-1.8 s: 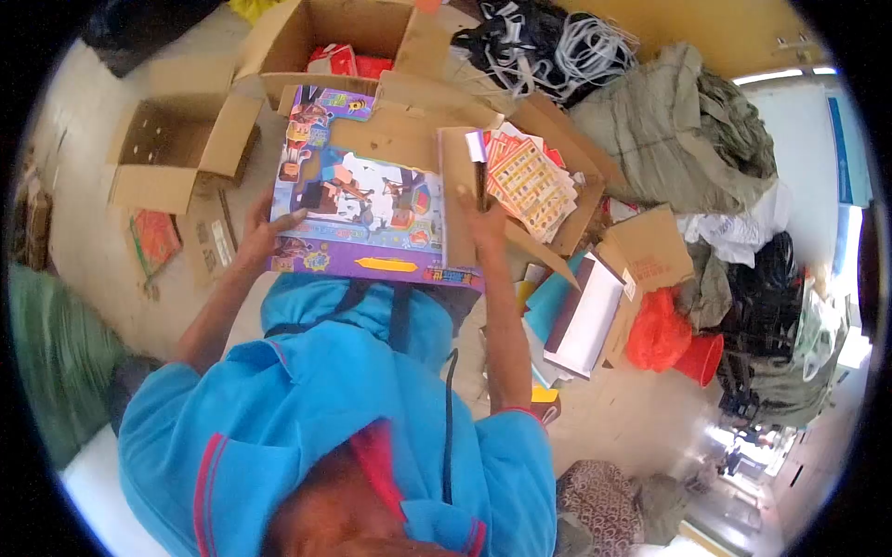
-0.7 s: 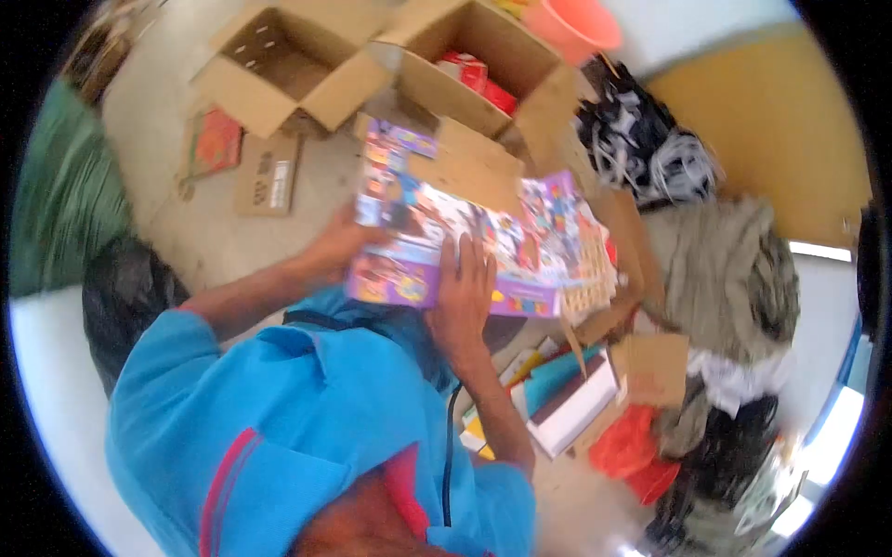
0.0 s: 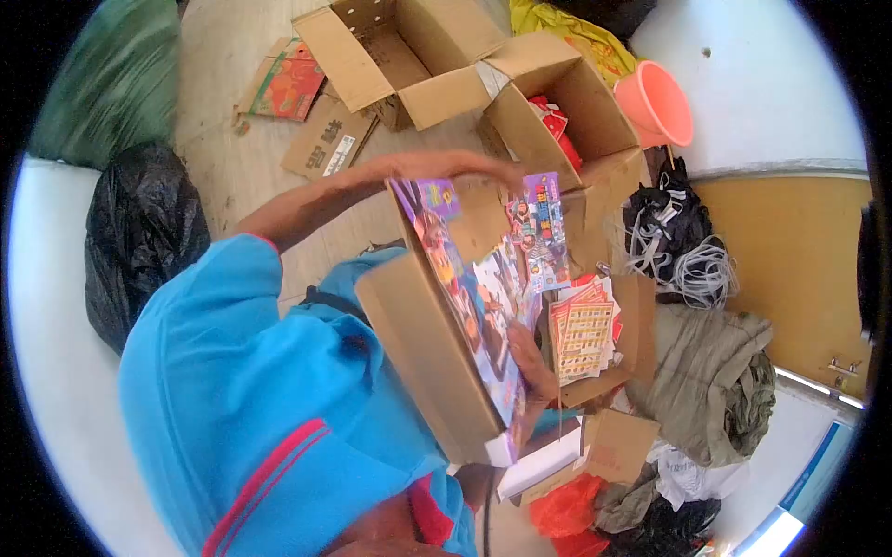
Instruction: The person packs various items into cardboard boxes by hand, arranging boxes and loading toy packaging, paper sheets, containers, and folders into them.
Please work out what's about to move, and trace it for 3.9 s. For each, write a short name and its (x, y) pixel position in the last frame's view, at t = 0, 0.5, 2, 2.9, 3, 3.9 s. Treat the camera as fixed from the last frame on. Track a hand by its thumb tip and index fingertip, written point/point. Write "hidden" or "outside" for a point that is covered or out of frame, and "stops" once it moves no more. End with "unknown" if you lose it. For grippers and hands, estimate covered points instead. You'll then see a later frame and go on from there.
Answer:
purple printed toy packaging: (474, 299) (471, 306) (472, 275) (441, 311) (442, 310) (432, 289)
left hand: (467, 220)/(519, 186) (433, 267)/(465, 257) (432, 249)/(438, 235) (404, 246)/(417, 232) (406, 243)/(419, 227) (428, 219)/(438, 202)
right hand: (509, 365)/(512, 339) (497, 363)/(506, 348) (497, 316)/(507, 316) (453, 361)/(469, 321) (458, 355)/(468, 319) (453, 313)/(470, 299)

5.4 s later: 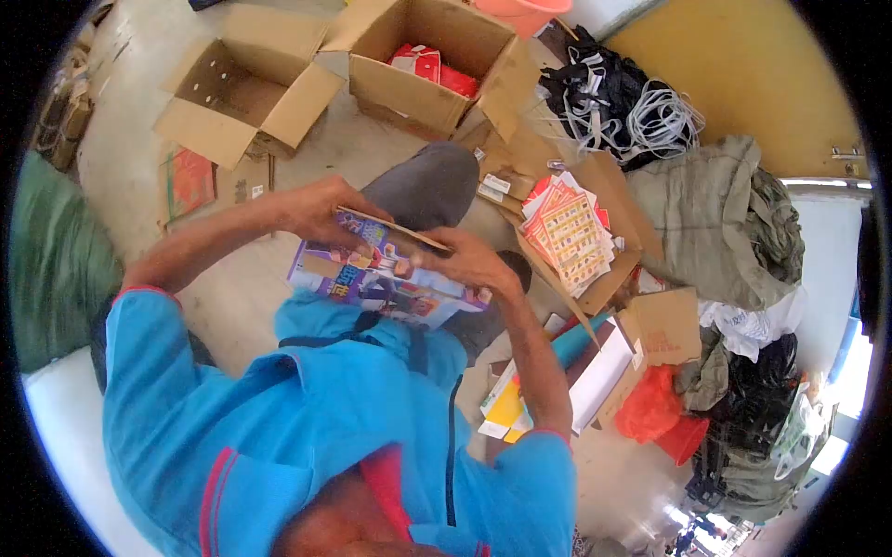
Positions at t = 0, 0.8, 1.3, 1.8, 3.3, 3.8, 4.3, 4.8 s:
purple printed toy packaging: (387, 267) (378, 271) (375, 263) (405, 166) (469, 33) (443, 50) (427, 72) (435, 76)
left hand: (363, 251)/(385, 224) (362, 239)/(390, 220) (353, 236)/(379, 212) (409, 83)/(405, 69) (449, 16)/(439, 35) (427, 25)/(407, 44) (428, 50)/(422, 50) (438, 42)/(442, 40)
right hand: (415, 267)/(418, 232) (400, 270)/(425, 251) (395, 261)/(431, 242) (442, 153)/(472, 145) (494, 33)/(495, 47) (479, 42)/(478, 62) (463, 72)/(447, 89) (458, 76)/(448, 93)

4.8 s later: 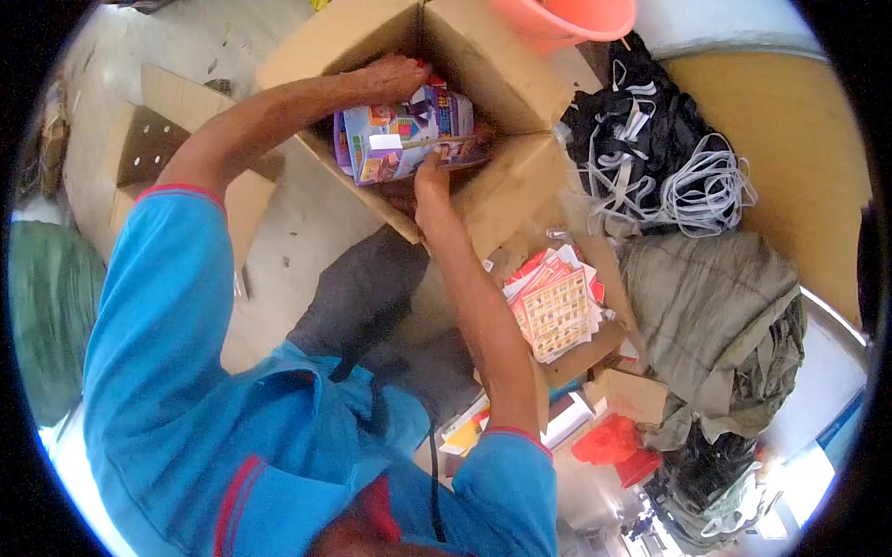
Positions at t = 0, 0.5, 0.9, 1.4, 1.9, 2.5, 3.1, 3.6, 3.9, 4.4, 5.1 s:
purple printed toy packaging: (407, 136) (414, 149) (413, 145) (437, 137) (459, 163) (464, 178) (446, 172) (445, 173) (443, 175) (459, 166) (459, 184)
left hand: (415, 81)/(423, 72) (422, 99)/(417, 91) (436, 130)/(432, 103) (474, 145)/(492, 118) (499, 168)/(487, 145) (494, 161)/(486, 153) (470, 181)/(486, 160) (467, 179)/(487, 158) (460, 190)/(477, 168) (464, 176)/(487, 158) (489, 193)/(491, 173)
right hand: (435, 145)/(427, 154) (452, 162)/(434, 170) (455, 166)/(436, 168) (408, 170)/(385, 189) (445, 175)/(466, 183) (439, 177)/(443, 174) (458, 216)/(460, 214) (455, 222)/(455, 222) (442, 218)/(443, 221) (539, 198)/(533, 203) (552, 328)/(543, 328)

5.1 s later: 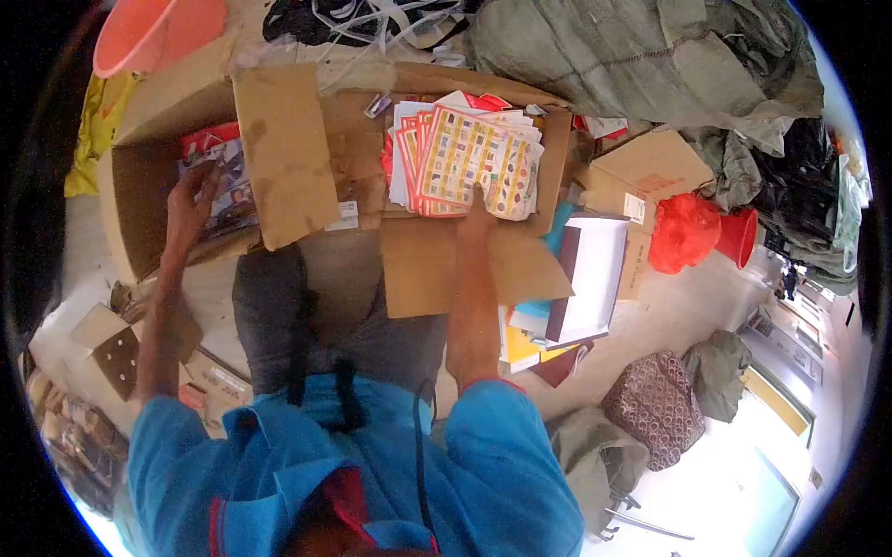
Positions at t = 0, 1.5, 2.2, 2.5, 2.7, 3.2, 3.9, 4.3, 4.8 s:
stack of red and yellow printed flyers: (467, 157) (470, 158) (468, 160) (471, 154) (472, 153) (472, 149) (493, 199) (331, 216) (166, 183)
left hand: (218, 183)/(214, 167) (264, 225)/(255, 221) (262, 220)/(256, 219) (263, 226)/(256, 218) (263, 226)/(255, 216) (263, 226)/(257, 220) (261, 228)/(254, 217) (188, 290)/(206, 251) (138, 249)/(132, 225)
right hand: (477, 185)/(477, 192) (483, 183)/(493, 178) (473, 196)/(469, 197) (488, 184)/(483, 181) (488, 184)/(493, 178) (485, 184)/(483, 176) (496, 261)/(498, 237) (351, 330)/(371, 271) (184, 248)/(199, 219)

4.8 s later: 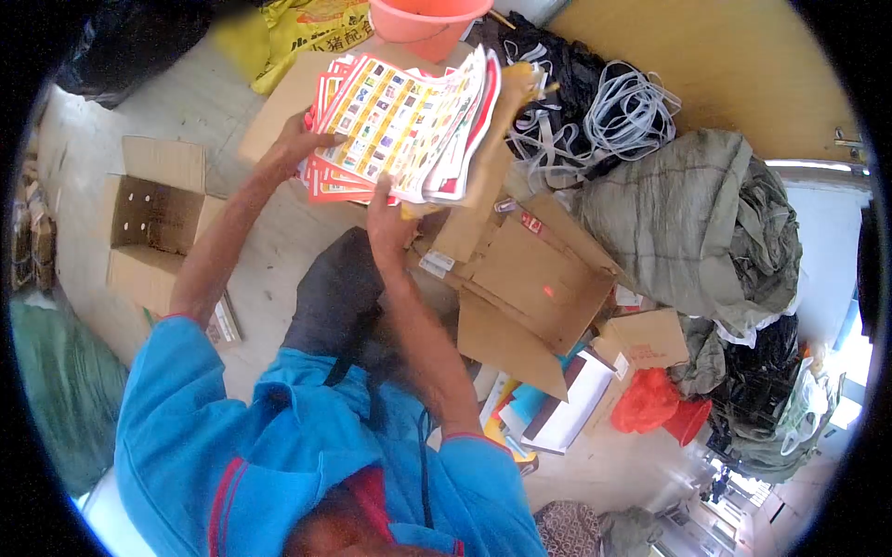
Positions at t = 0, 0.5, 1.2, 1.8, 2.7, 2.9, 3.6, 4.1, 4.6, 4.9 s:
stack of red and yellow printed flyers: (401, 125) (385, 132) (382, 134) (389, 142) (386, 158) (389, 157) (390, 147) stops
cardboard piece with yellow tape: (481, 160) (462, 173) (454, 178) (562, 254) (584, 335) (580, 363) (475, 459) (471, 431) stops
left hand: (341, 137)/(338, 117) (325, 129)/(330, 109) (325, 128)/(326, 105) (342, 125)/(341, 108) (341, 145)/(342, 129) (352, 141)/(354, 111) (446, 266)/(465, 243) (427, 279)/(448, 261) (479, 241)/(486, 223) (499, 224)/(504, 202)
right hand: (384, 177)/(400, 171) (353, 188)/(375, 171) (449, 186)/(447, 183) (606, 338)/(616, 332) (590, 402)/(598, 397) (583, 421)/(588, 417) (507, 494)/(507, 494) (570, 329)/(571, 324) (524, 222)/(536, 213) (519, 231)/(526, 222)

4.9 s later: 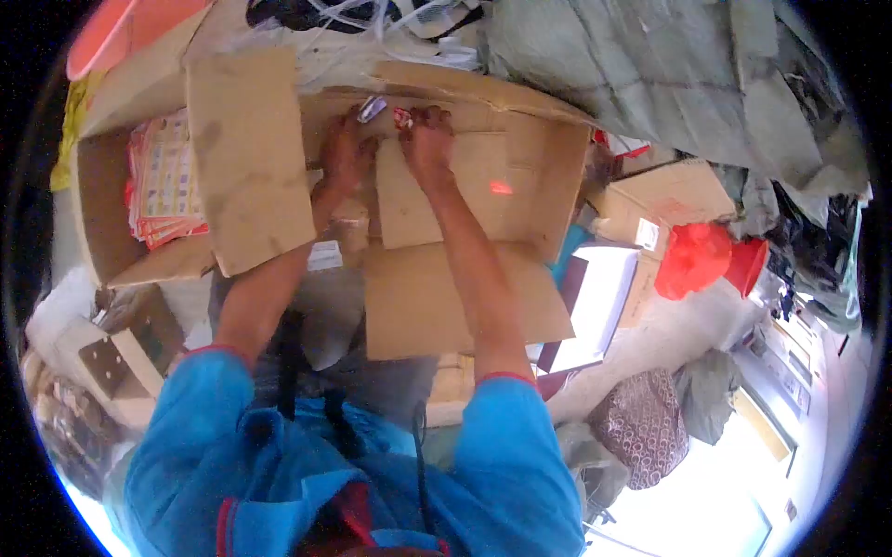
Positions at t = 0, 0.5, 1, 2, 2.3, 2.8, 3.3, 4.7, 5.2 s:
plain brown cardboard sheet: (443, 189) (443, 189) (438, 201) (447, 227) (439, 221) (479, 271) (455, 255) (162, 201) (162, 201)
small red packet: (403, 118) (453, 180) (460, 174) (478, 208) (477, 206) (551, 233) (625, 284) (169, 175) (169, 175)
small purple and white wrapper: (371, 109) (382, 108) (393, 163) (414, 250) (417, 240) (393, 262) (221, 348) (116, 306) (130, 325)
left hand: (373, 139)/(361, 108) (380, 122)/(364, 102) (389, 175)/(380, 162) (410, 251)/(396, 216) (401, 244)/(388, 230) (377, 278)/(388, 255) (221, 356)/(250, 338) (119, 319)/(144, 311) (136, 334)/(165, 343)
right hand: (407, 131)/(413, 112) (449, 178)/(451, 171) (457, 174)/(462, 171) (471, 218)/(483, 206) (474, 219)/(485, 213) (547, 247)/(558, 240) (605, 312)/(618, 272) (113, 212)/(125, 172) (132, 325)/(151, 322)

